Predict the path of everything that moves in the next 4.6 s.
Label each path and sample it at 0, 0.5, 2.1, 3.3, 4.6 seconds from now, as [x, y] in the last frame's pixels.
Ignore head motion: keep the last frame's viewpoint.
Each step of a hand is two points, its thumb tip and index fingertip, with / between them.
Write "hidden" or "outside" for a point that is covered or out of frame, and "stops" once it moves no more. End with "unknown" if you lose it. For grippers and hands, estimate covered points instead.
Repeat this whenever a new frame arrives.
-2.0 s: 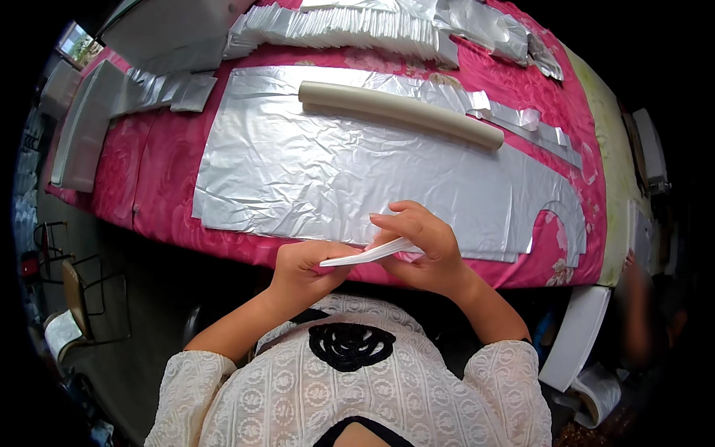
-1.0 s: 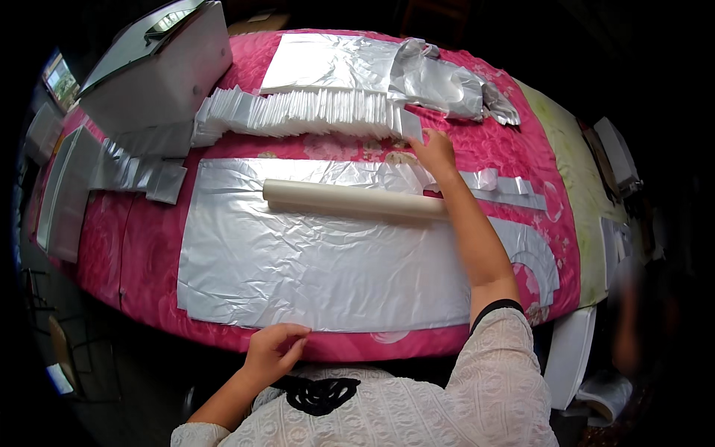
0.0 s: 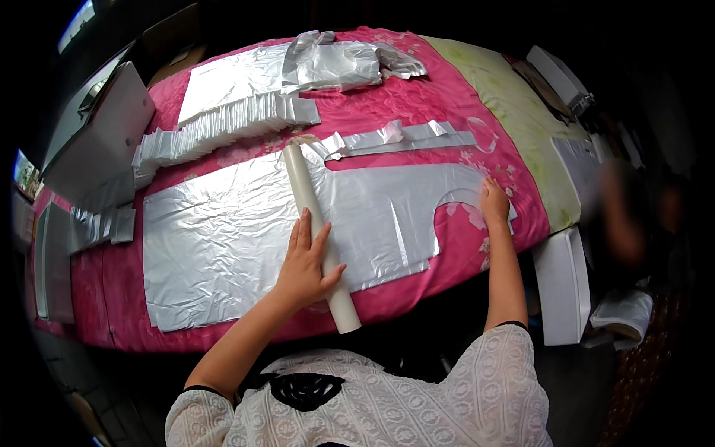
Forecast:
beige plastic pipe: [316, 232] [318, 232] [321, 237] [333, 237] [337, 229]
thin white plastic apron: [335, 223] [322, 228] [281, 236] [281, 236] [256, 231]
left hand: [339, 269]/[329, 224] [331, 255]/[321, 229] [151, 444]/[111, 394] [328, 264]/[316, 227] [332, 265]/[319, 224]
right hand: [483, 186]/[483, 178] [332, 256]/[339, 247] [339, 314]/[360, 301] [321, 217]/[340, 225] [184, 306]/[162, 263]

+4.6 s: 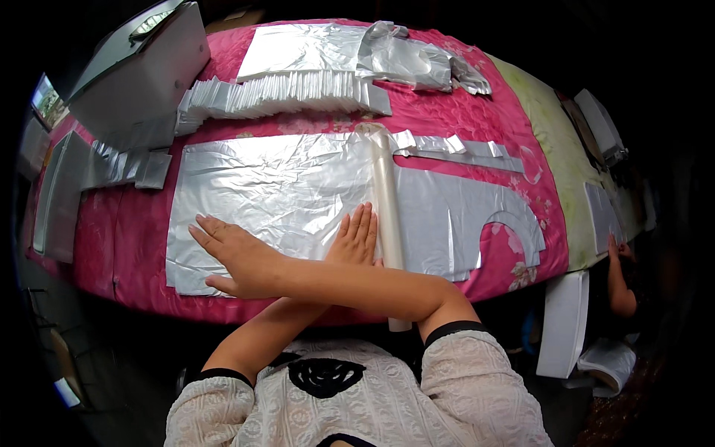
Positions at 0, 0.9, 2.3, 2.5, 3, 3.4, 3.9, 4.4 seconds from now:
beige plastic pipe: [390, 223] [238, 230] [296, 240] [299, 235] [288, 296] [287, 299] [286, 323] [324, 239]
thin white plastic apron: [302, 207] [228, 221] [303, 220] [306, 216] [311, 250] [307, 256] [372, 204] [335, 215]
left hand: [376, 257]/[374, 214] [187, 291]/[190, 273] [262, 353]/[301, 331] [276, 312]/[289, 298] [270, 329]/[289, 336] [274, 337]/[286, 340] [240, 361]/[246, 341] [325, 310]/[331, 265]
right hand: [216, 273]/[200, 222] [216, 300]/[196, 272] [296, 188]/[299, 178] [289, 201]/[301, 190] [356, 163]/[361, 165] [343, 184]/[350, 193] [428, 141]/[429, 148] [354, 155]/[359, 160]

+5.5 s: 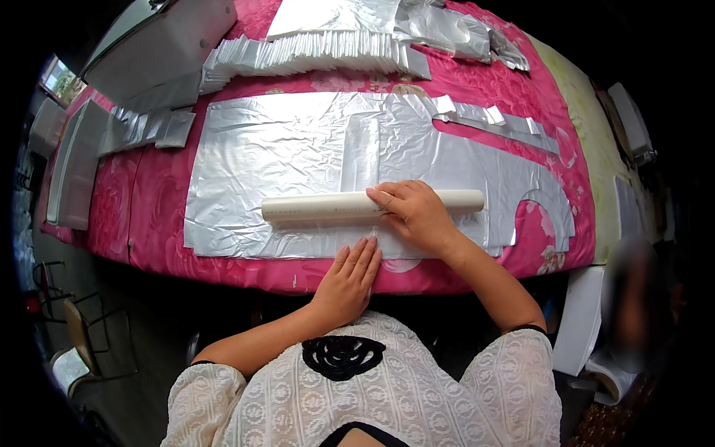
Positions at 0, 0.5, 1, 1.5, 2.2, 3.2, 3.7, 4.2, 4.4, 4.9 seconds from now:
beige plastic pipe: [373, 205] [372, 119] stops
thin white plastic apron: [360, 184] [357, 201] [361, 211] [361, 185] [362, 180] [357, 190] [365, 192] [361, 189] [318, 247] [359, 138]
left hand: [367, 289]/[376, 251] [344, 294]/[362, 269] [338, 281]/[354, 256] [342, 212]/[340, 187] [356, 218]/[359, 183] [347, 202]/[324, 169] [382, 223]/[353, 170] [323, 280]/[331, 272] [295, 289]/[303, 291] [301, 271]/[298, 247]
right hand: [388, 213]/[372, 188] [376, 179]/[358, 160] [377, 240]/[363, 222] [375, 205]/[377, 209] [382, 201]/[367, 176] [369, 193]/[379, 207] [368, 201]/[380, 207] [331, 204]/[334, 168] [292, 265]/[298, 220] [377, 147]/[377, 142]

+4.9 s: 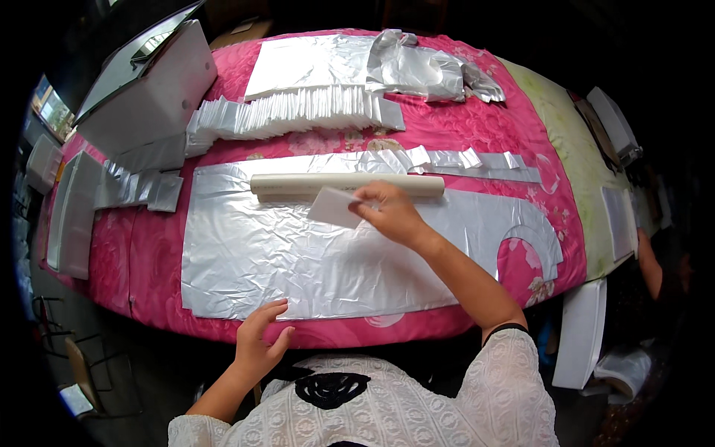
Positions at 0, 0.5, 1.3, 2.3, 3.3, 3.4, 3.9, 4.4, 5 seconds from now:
beige plastic pipe: [349, 184] [349, 184] [359, 226] [385, 248] [393, 250] [393, 250] [391, 255] [401, 254] [398, 253]
thin white plastic apron: [336, 208] [399, 114] stops
thin white plastic apron: [335, 244] [335, 244] [335, 244] [335, 244] [384, 236] [380, 237] [333, 240] [336, 241] [344, 231]
left hand: [293, 329]/[289, 308] [304, 336]/[302, 315] [325, 317]/[329, 297] [396, 287]/[395, 239] [404, 276]/[401, 253] [373, 271]/[378, 269] [231, 239]/[234, 240] [234, 223]/[239, 204] [384, 274]/[379, 237]
right hand: [357, 209]/[357, 203] [401, 120]/[416, 115] [385, 281]/[396, 242] [443, 247]/[447, 219] [408, 275]/[418, 265] [361, 314]/[368, 290] [387, 341]/[410, 333] [399, 340]/[412, 335] [396, 275]/[411, 277]

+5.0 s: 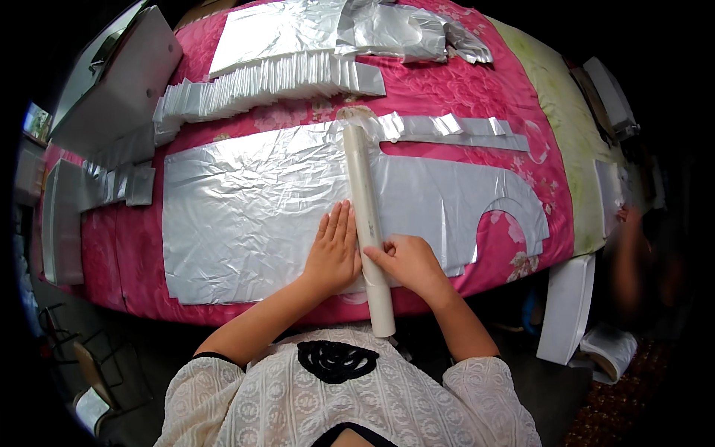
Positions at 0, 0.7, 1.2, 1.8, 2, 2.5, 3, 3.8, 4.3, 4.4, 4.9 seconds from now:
beige plastic pipe: [369, 227] [370, 226] [370, 226] [371, 224] [375, 224] [270, 236] [210, 226] [269, 189] [294, 193] [295, 193] [297, 222]
thin white plastic apron: [307, 212] [309, 205] [298, 207] [291, 213] [287, 214] [279, 205] [223, 204] [288, 153] [311, 153] [311, 154] [312, 190]
left hand: [357, 248]/[349, 211] [359, 251]/[352, 212] [343, 233]/[323, 187] [198, 232]/[192, 224] [155, 254]/[148, 249] [200, 261]/[189, 243] [233, 317]/[201, 296] [269, 321]/[275, 300] [294, 287]/[284, 268] [295, 294]/[285, 270] [282, 327]/[307, 293]
right hand: [367, 251]/[385, 250] [539, 105]/[524, 95] [388, 113]/[357, 62] [342, 268]/[345, 207] [367, 284]/[366, 234] [257, 297]/[238, 274] [188, 266]/[174, 241] [228, 190]/[246, 163] [259, 208]/[270, 180] [261, 207]/[272, 179] [276, 197]/[288, 180]

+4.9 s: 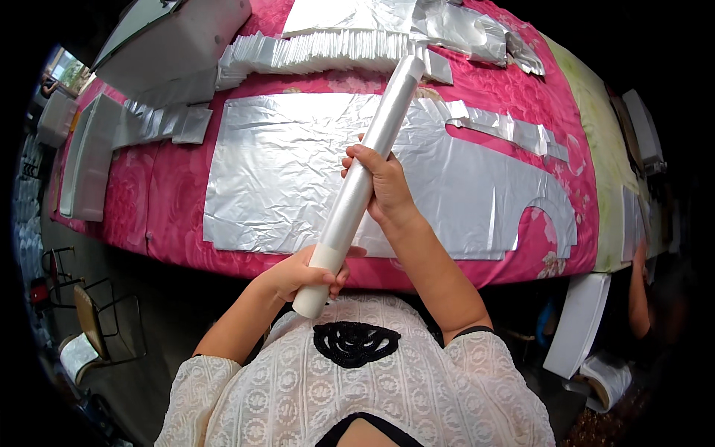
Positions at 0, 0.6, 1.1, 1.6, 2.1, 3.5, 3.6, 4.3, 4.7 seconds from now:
beige plastic pipe: [360, 182] [338, 232] [330, 243] [325, 279] [384, 201] [392, 118] stops
thin white plastic apron: [370, 160] [363, 196] [355, 206] [409, 173] [382, 176] [373, 191] [372, 191] [371, 213] [372, 213]
left hand: [336, 280]/[359, 253] [318, 268]/[318, 279] [312, 285]/[312, 288] [272, 311]/[281, 291] [370, 275]/[385, 232] [372, 295]/[389, 257] [370, 295]/[387, 259] [352, 278]/[366, 245] [349, 243]/[368, 215]
right hand: [353, 149]/[360, 139] [408, 126]/[416, 122] [399, 141]/[401, 147] [458, 115]/[458, 119] [401, 121]/[403, 123] [400, 128]/[386, 103] [401, 126]/[388, 101] [386, 234]/[374, 218] [388, 229]/[376, 217]

